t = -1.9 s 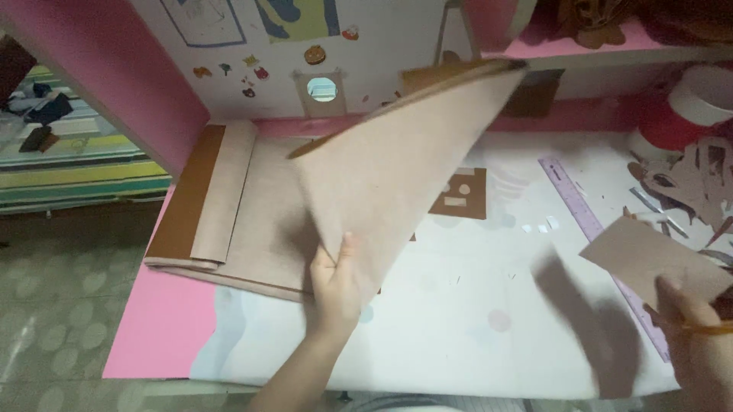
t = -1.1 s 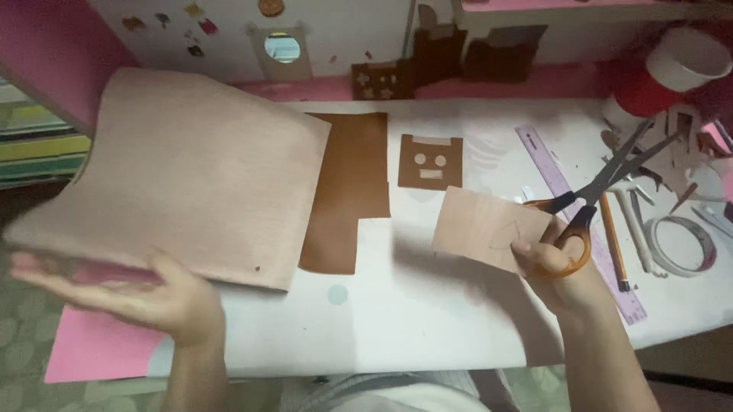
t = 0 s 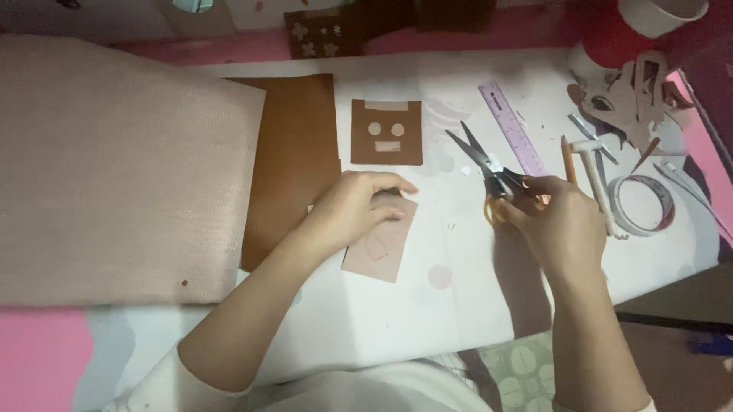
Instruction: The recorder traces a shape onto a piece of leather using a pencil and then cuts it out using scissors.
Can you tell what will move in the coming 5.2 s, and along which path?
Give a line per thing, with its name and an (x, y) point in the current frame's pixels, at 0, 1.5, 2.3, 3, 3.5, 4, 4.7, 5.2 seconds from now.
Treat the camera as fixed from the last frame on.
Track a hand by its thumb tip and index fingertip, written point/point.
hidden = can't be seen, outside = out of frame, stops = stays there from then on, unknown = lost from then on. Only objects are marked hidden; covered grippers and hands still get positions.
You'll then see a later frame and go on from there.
small leather piece with traced shape: (379, 240) (415, 192) (408, 165) (415, 175) (420, 178) (430, 187) (439, 190) (439, 196)
orange-handled scissors: (496, 177) (531, 248) (442, 260) (444, 254) (444, 257) stops
left hand: (397, 215)/(410, 192) (393, 184)/(397, 162) (402, 200)/(399, 180) (410, 213)/(409, 189) (408, 206)/(401, 200) (409, 211)/(405, 208) (419, 224)/(417, 223) (418, 224)/(419, 220)
right hand: (501, 209)/(528, 188) (517, 302)/(512, 276) (417, 293)/(424, 299) (428, 283)/(424, 295) (428, 288)/(429, 300) (438, 297)/(439, 313) stops

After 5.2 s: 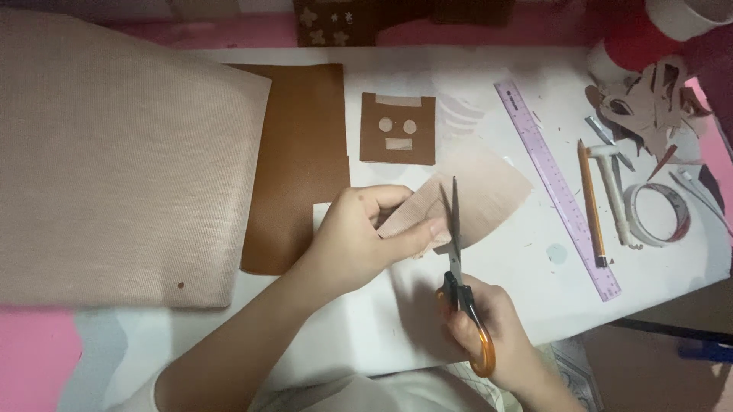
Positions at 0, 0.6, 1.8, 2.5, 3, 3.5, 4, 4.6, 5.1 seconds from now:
small leather piece with traced shape: (458, 204) (460, 204) (458, 220) (463, 233) (465, 231) (455, 227) (450, 235) (451, 219) (458, 222)
orange-handled scissors: (456, 270) (459, 271) (459, 278) (461, 282) (467, 273) (468, 280) (478, 293) (463, 279) (466, 281)
left hand: (435, 232)/(434, 228) (433, 237)/(431, 237) (435, 248)/(426, 249) (434, 263)/(431, 258) (433, 239)/(429, 231) (432, 238)/(436, 220) (436, 245)/(442, 224) (439, 226)/(439, 221) (445, 235)/(438, 240)
right hand: (447, 310)/(441, 321) (450, 313)/(448, 325) (451, 322)/(452, 329) (453, 323)/(452, 332) (456, 311)/(454, 323) (466, 319)/(457, 337) (481, 338)/(474, 347) (456, 318)/(448, 326) (459, 314)/(454, 334)

